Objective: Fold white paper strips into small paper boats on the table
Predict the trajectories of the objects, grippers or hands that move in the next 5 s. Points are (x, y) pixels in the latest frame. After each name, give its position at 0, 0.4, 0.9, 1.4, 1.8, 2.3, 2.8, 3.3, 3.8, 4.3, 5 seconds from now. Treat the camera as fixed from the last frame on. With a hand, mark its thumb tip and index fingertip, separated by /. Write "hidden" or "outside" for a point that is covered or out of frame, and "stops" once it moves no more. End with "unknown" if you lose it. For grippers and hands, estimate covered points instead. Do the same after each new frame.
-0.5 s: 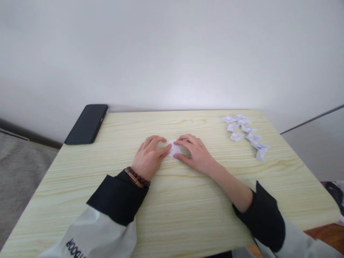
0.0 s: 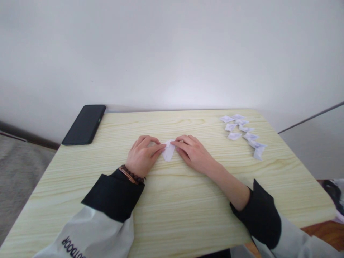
left hand: (164, 149)/(166, 147) (158, 149)/(168, 149) (157, 148)/(167, 148) (166, 151)/(164, 147) (166, 151)/(165, 147) (165, 149)/(163, 147) (166, 149)/(163, 149) (165, 151)/(168, 148) (168, 152)/(166, 152) (165, 151)/(165, 141) (166, 151)/(166, 145)
right hand: (178, 149)/(170, 145) (176, 152)/(169, 149) (179, 153)/(174, 156) (176, 155)/(171, 156) (173, 152)/(167, 149) (174, 155)/(170, 155) (175, 156)/(170, 155) (172, 153)/(177, 140) (173, 152)/(172, 144) stops

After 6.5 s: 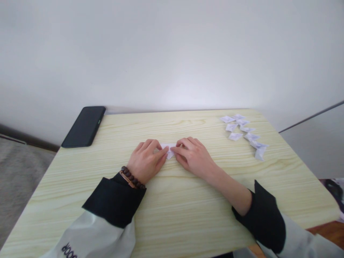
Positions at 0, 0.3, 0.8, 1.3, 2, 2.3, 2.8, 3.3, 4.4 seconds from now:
folded white paper piece: (169, 150) (169, 150) (171, 151) (171, 151) (171, 154) (171, 155) (173, 157) stops
left hand: (166, 154)/(170, 150) (166, 153)/(168, 151) (166, 151)/(166, 150) (166, 152)/(167, 146) (167, 155)/(170, 147) (168, 156)/(170, 144) (172, 156)/(172, 155) (169, 156)/(170, 158) (171, 157)/(171, 158)
right hand: (175, 154)/(171, 153) (175, 153)/(172, 153) (177, 150)/(177, 149) (174, 154)/(176, 150) (175, 155)/(173, 144) (175, 156)/(175, 150) (176, 156)/(175, 156) (176, 156)/(175, 157) (182, 157)/(180, 162)

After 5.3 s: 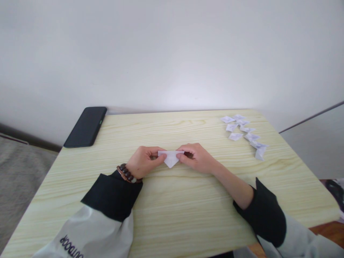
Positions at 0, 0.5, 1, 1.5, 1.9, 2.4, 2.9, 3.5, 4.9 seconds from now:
left hand: (168, 156)/(170, 156) (170, 156)/(170, 158) (165, 158)/(170, 159) (170, 160)/(171, 160) (166, 160)/(171, 157) (167, 159)/(170, 157) (166, 163)/(173, 158) (166, 162)/(170, 158) (170, 155)/(169, 155)

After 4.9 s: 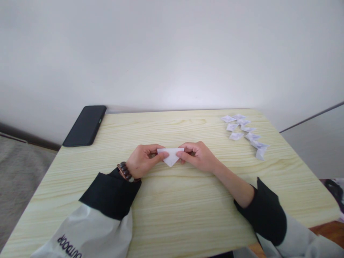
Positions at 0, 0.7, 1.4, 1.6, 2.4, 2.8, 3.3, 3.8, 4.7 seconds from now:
folded white paper piece: (171, 156) (171, 149) stops
left hand: (170, 154)/(170, 154) (162, 151)/(167, 150) (165, 150)/(167, 148) (165, 149)/(166, 149) (162, 151)/(169, 152) (163, 151)/(169, 152) (167, 154)/(171, 150) (169, 152)/(171, 149) (163, 148)/(164, 150)
right hand: (177, 154)/(176, 157) (181, 150)/(177, 152) (180, 148)/(174, 147) (180, 148)/(174, 147) (179, 152)/(171, 154) (186, 149)/(180, 155) (187, 148)/(180, 148) (179, 149)/(175, 150) (181, 148)/(178, 149)

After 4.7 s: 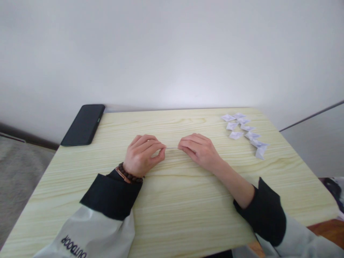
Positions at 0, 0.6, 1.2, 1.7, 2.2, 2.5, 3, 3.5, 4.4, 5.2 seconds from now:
folded white paper piece: (171, 148) (172, 149) (173, 150) (161, 142) (168, 146) (169, 148) (171, 145) stops
left hand: (163, 147)/(165, 149) (168, 151)/(172, 147) (167, 151)/(172, 151) (158, 143)/(161, 142) (167, 151)/(174, 146) (169, 150)/(172, 144) (167, 147)/(169, 147) (167, 148)/(169, 147) (168, 150)/(171, 148) (170, 151)/(172, 148)
right hand: (182, 148)/(179, 149) (177, 150)/(176, 150) (175, 153)/(174, 152) (184, 146)/(186, 147) (178, 148)/(180, 146) (178, 150)/(180, 149) (178, 151)/(177, 150) (180, 148)/(177, 147) (177, 149)/(173, 147) (178, 148)/(177, 148)

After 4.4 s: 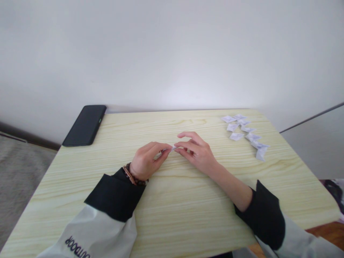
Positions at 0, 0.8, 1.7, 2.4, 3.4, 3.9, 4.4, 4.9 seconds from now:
folded white paper piece: (172, 148) (173, 147) (170, 145) (169, 149) (166, 153) stops
right hand: (178, 150)/(174, 148) (179, 149)/(178, 149) (182, 148)/(177, 149) (178, 150)/(177, 142) (179, 155)/(175, 153) (178, 155)/(177, 159) stops

